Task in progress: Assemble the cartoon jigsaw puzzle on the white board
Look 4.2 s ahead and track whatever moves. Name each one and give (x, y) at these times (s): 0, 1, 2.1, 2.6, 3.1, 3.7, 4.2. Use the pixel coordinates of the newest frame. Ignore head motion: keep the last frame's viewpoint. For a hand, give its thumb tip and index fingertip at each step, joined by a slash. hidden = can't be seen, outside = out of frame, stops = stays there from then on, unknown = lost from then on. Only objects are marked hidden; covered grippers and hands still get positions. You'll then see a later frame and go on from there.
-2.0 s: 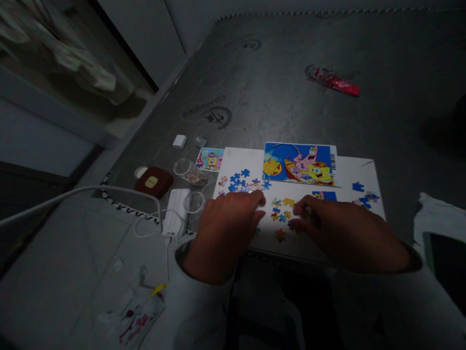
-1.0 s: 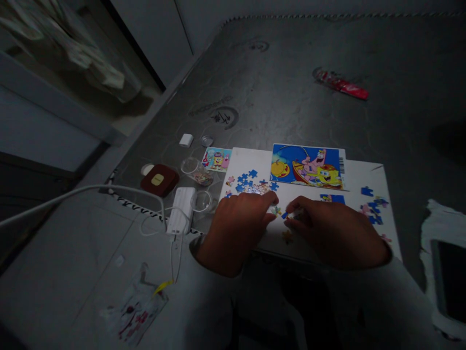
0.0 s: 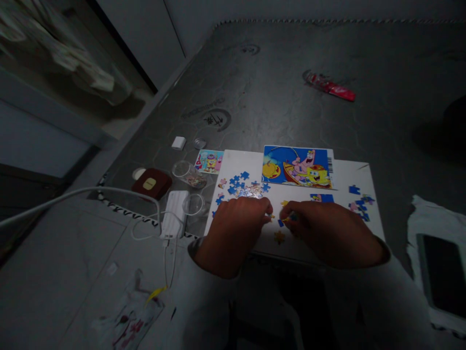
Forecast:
yellow, brown and blue puzzle piece: (283, 222) (292, 226) (286, 222) (282, 228) stops
orange-yellow puzzle piece: (280, 237) hidden (274, 231) (273, 229) (271, 230) (273, 229) (275, 232)
left hand: (263, 216)/(266, 212) (276, 236)/(276, 232) (267, 231)/(269, 229) (263, 226)/(264, 226) (263, 227)/(263, 225) (264, 226)/(261, 227) (263, 227)/(267, 231)
right hand: (294, 217)/(283, 219) (302, 231)/(294, 221) (290, 223)/(290, 215) (291, 231)/(283, 224) (290, 231)/(288, 228) (289, 230)/(289, 226) (291, 226)/(288, 227)

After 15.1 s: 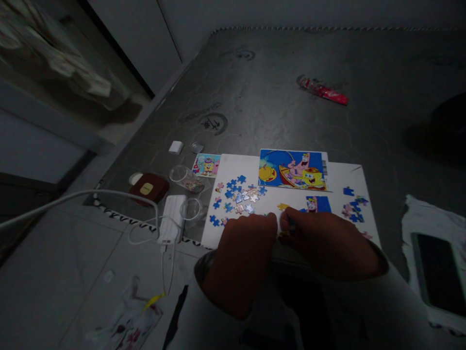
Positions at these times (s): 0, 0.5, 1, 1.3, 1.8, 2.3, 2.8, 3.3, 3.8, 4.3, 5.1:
right hand: (286, 231)/(288, 229) (287, 231)/(290, 230) (291, 231)/(289, 230) (292, 233)/(289, 230) (286, 227)/(291, 232) (286, 226)/(294, 236) (291, 234)/(285, 231) (291, 234)/(288, 229) (291, 232)/(282, 227) (287, 230)/(280, 222) (293, 229)/(286, 223)

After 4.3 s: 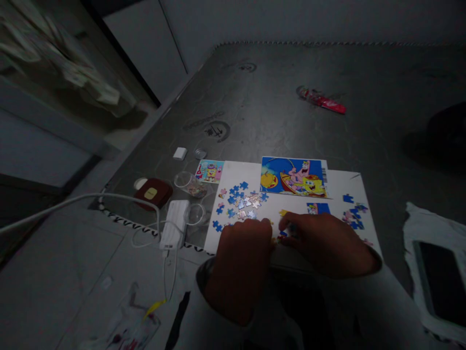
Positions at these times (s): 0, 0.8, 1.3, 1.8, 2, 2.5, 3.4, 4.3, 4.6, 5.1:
left hand: (265, 237)/(263, 238) (262, 238)/(265, 233) (263, 238)/(266, 231) (270, 238)/(272, 238) (270, 240)/(270, 231) (265, 235)/(267, 233) (266, 239)/(270, 235) (264, 235)/(267, 235) (265, 235)/(269, 237) (266, 240)/(270, 233)
right hand: (289, 236)/(282, 228) (294, 235)/(288, 229) (293, 235)/(285, 235) (293, 235)/(283, 235) (293, 235)/(284, 235) (292, 236)/(285, 237) (296, 238)/(292, 241) (294, 235)/(297, 237) stops

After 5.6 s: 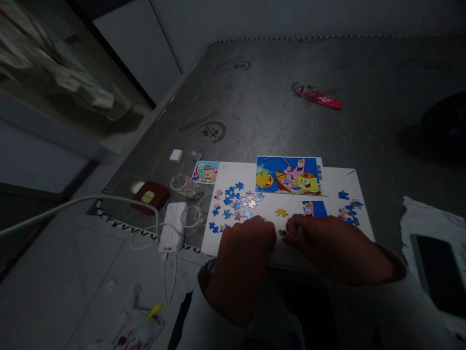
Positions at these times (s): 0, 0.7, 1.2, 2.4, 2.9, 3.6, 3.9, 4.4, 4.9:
left hand: (263, 239)/(266, 245) (263, 241)/(266, 245) (264, 241)/(266, 244) (259, 235)/(259, 242) (256, 236)/(256, 244) (267, 240)/(266, 240) (269, 241)/(266, 237) (264, 237)/(272, 239) (266, 241)/(266, 235)
right hand: (290, 236)/(295, 239) (289, 239)/(295, 243) (288, 237)/(294, 245) (286, 231)/(292, 247) (286, 231)/(294, 249) (287, 230)/(292, 243) (288, 231)/(292, 241) (290, 230)/(295, 241) (293, 237)/(283, 225)

